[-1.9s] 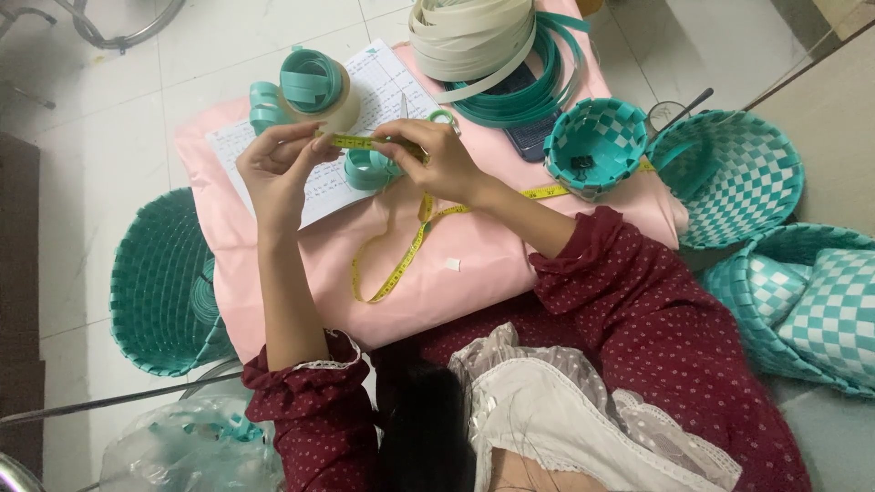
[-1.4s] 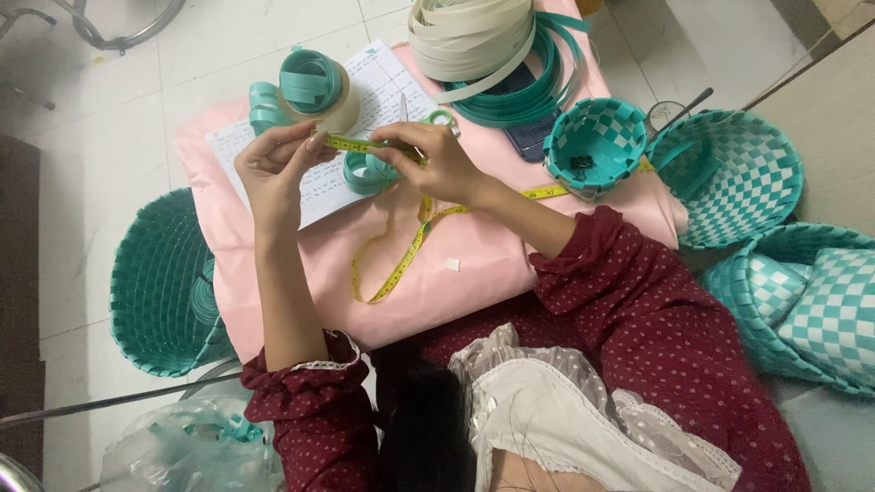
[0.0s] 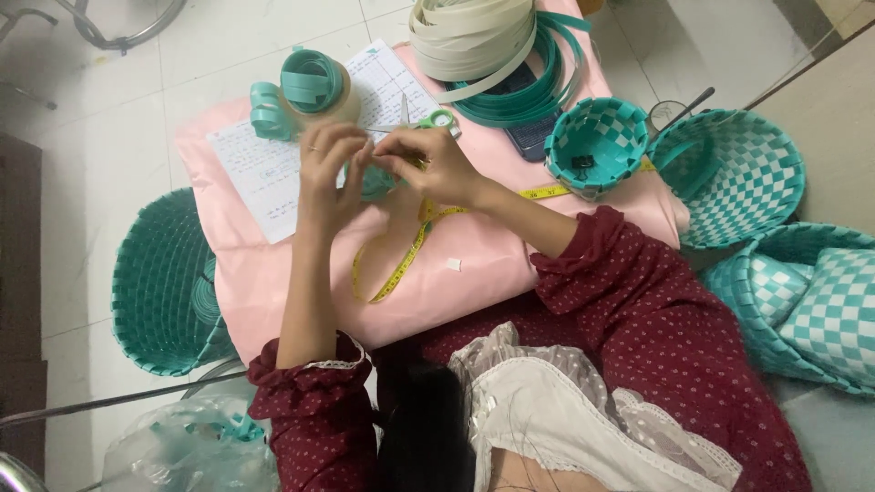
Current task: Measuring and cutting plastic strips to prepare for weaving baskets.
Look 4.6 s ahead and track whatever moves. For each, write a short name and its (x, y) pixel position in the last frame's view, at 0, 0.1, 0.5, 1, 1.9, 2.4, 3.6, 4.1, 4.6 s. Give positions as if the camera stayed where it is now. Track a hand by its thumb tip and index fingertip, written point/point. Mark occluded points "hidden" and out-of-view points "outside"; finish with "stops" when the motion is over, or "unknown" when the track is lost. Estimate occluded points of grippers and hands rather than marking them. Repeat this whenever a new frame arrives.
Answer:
curled teal plastic strip: (375, 182) (375, 182) (373, 184) (393, 174) (406, 148) (399, 143) (389, 137) (399, 124) (431, 162)
left hand: (367, 144)/(373, 142) (372, 143)/(370, 153) (367, 152)/(364, 166) (332, 146)/(333, 165) (307, 141)/(307, 158) (314, 136)/(320, 150) (364, 151)/(367, 171) (303, 145)/(300, 165) (279, 144)/(273, 164)
right hand: (379, 159)/(369, 159) (381, 161)/(371, 162) (378, 171)/(368, 167) (391, 159)/(394, 155) (405, 143)/(397, 144) (401, 138)/(393, 145) (378, 170)/(373, 171) (398, 162)/(413, 143) (407, 134)/(406, 136)

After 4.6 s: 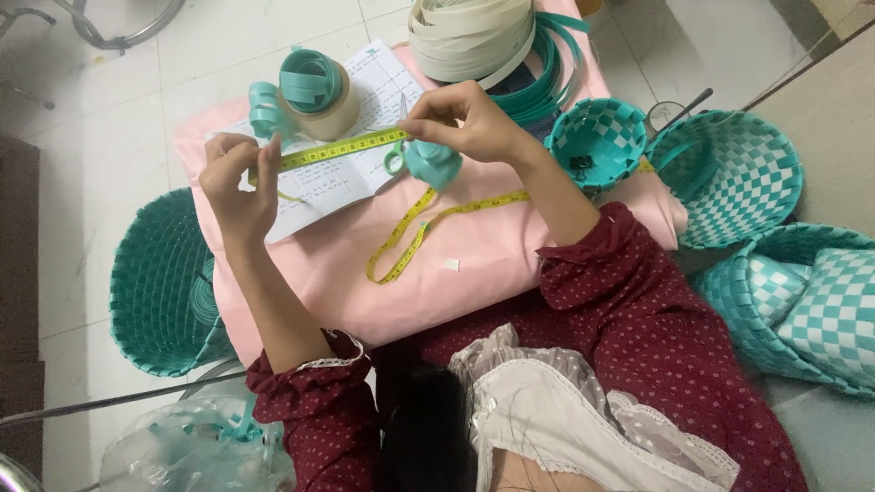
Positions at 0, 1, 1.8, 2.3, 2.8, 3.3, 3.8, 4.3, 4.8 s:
yellow measuring tape: (407, 254) (411, 233) (411, 232) (409, 227) (404, 217) stops
curled teal plastic strip: (431, 161) (422, 176) (408, 183) (392, 161) (370, 154) (365, 151) (386, 172) (387, 183) (378, 194)
left hand: (278, 143)/(272, 163) (296, 130)/(305, 132) (378, 145)/(375, 157) (350, 152)/(353, 169) (301, 143)/(309, 165) (302, 139)/(311, 160) (329, 155)/(328, 113) (373, 161)/(377, 152) (370, 160)/(372, 174)
right hand: (407, 133)/(406, 135) (392, 147)/(389, 161) (383, 152)/(378, 162) (390, 161)/(393, 174) (397, 137)/(398, 149) (400, 130)/(397, 144) (387, 150)/(385, 163) (386, 160)/(382, 172) (382, 165)/(384, 184)

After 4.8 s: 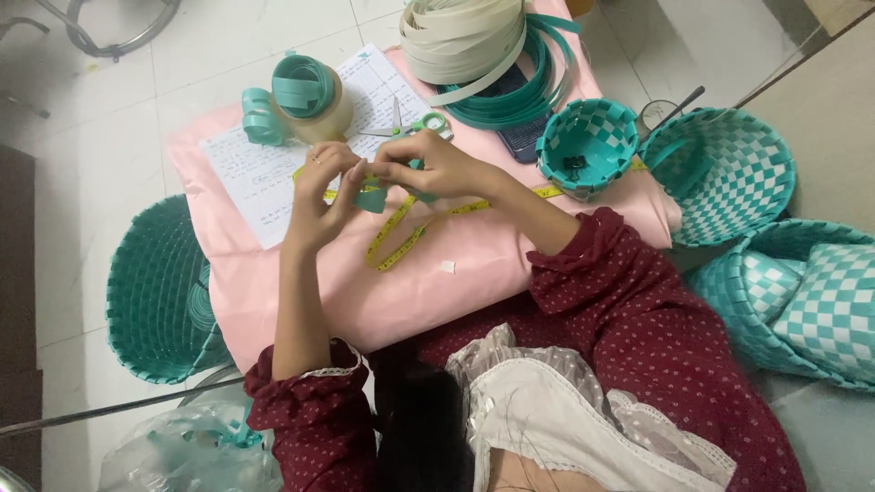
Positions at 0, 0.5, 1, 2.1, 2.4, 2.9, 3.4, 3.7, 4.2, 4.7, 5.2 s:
yellow measuring tape: (399, 215) (384, 186) (383, 183) (396, 206) (392, 205) (375, 157) (373, 157) (372, 168) (397, 202) (376, 172) (371, 172)
curled teal plastic strip: (373, 197) (357, 161) (356, 161) (375, 192) (359, 199) (320, 199) (319, 198) (372, 175) (371, 203) (354, 184) (339, 191)
left hand: (365, 163)/(367, 177) (304, 151)/(308, 169) (301, 151)/(302, 170) (370, 157)/(370, 173) (352, 162)/(354, 184) (307, 154)/(311, 187) (304, 150)/(310, 185) (316, 144)/(332, 134) (370, 171)/(368, 187) (333, 164)/(330, 188) (309, 163)/(312, 189)
right hand: (377, 168)/(380, 187) (393, 146)/(389, 157) (397, 148)/(389, 156) (381, 165)/(374, 173) (383, 168)/(379, 175) (394, 140)/(400, 153) (392, 137)/(400, 158) (386, 153)/(393, 172) (383, 174)/(390, 192) (397, 164)/(399, 173) (400, 162)/(411, 170)

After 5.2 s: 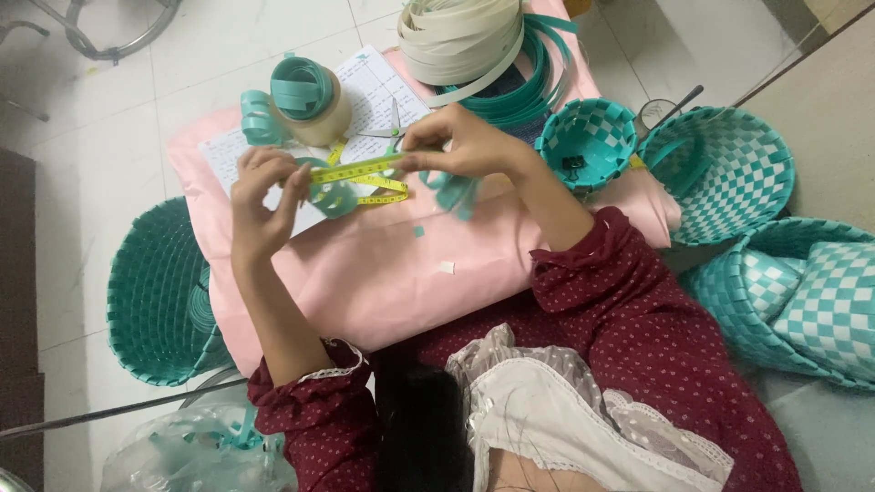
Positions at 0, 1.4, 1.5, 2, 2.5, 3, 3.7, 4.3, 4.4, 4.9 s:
yellow measuring tape: (369, 172) (386, 205) (371, 176) (372, 175) (369, 167) (369, 171) (369, 174) (374, 174) (374, 174) (386, 178)
curled teal plastic strip: (338, 191) (378, 190) (373, 183) (367, 191) (343, 188) (344, 191) (374, 185) (375, 204) stops
left hand: (308, 163)/(310, 189) (368, 169)/(367, 180) (350, 165)/(349, 181) (348, 167)/(350, 180) (322, 162)/(327, 180) (327, 164)/(328, 185) (341, 164)/(359, 164) (366, 173)/(374, 183) stops
right hand: (399, 163)/(409, 170) (385, 174)/(384, 182) (387, 164)/(390, 179) (385, 164)/(388, 176) (397, 150)/(396, 159) (395, 156)/(390, 166) (391, 164)/(387, 166) (386, 166)/(384, 173) (387, 169)/(387, 177) (400, 135)/(396, 124)

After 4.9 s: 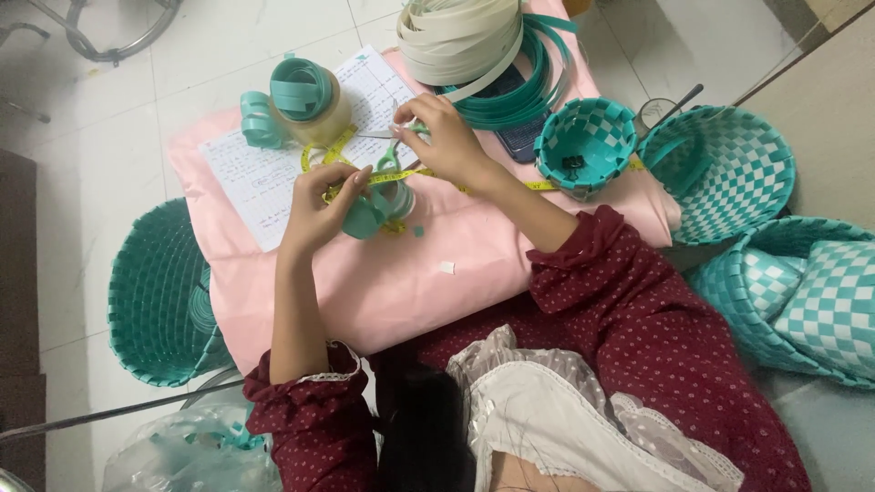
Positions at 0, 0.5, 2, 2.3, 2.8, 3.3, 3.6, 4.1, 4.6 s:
green-handled scissors: (401, 134) (403, 134) (417, 135) (426, 79) (409, 251) (407, 242) stops
left hand: (363, 174)/(370, 188) (363, 175)/(370, 187) (359, 175)/(364, 187) (362, 178)/(363, 190) (361, 173)/(366, 188) (370, 177)/(375, 192) (371, 179)/(378, 192) (376, 184)/(383, 196) (378, 182)/(386, 198)
right hand: (399, 135)/(395, 123) (407, 154)/(403, 127) (441, 149)/(426, 136) (434, 105)/(426, 58) (401, 275)/(397, 256) (402, 266)/(399, 250) stops

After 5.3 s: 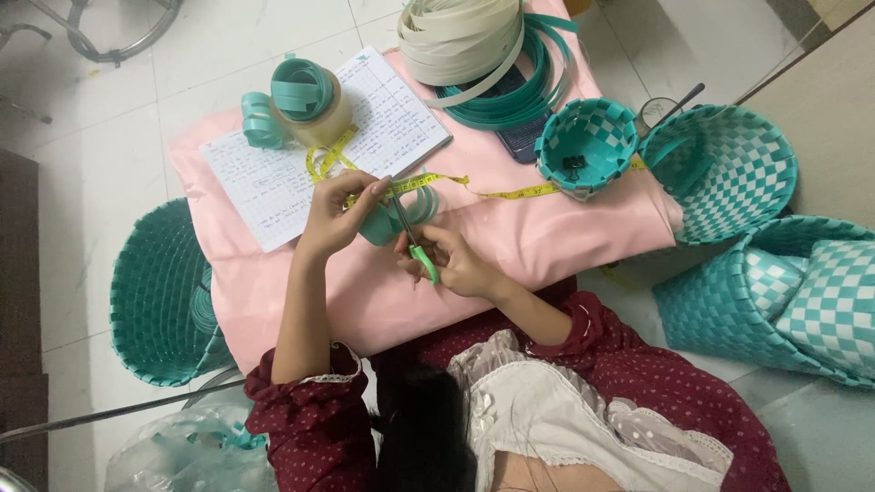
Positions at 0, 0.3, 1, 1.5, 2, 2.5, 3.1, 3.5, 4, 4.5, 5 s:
yellow measuring tape: (402, 186) (400, 184) (397, 178) (353, 200) (359, 206) stops
left hand: (380, 185)/(388, 198) (379, 181)/(388, 197) (372, 193)/(378, 186) (375, 197)/(387, 196) (387, 200)/(396, 201) (387, 200)/(396, 203) (389, 202)/(400, 204) stops

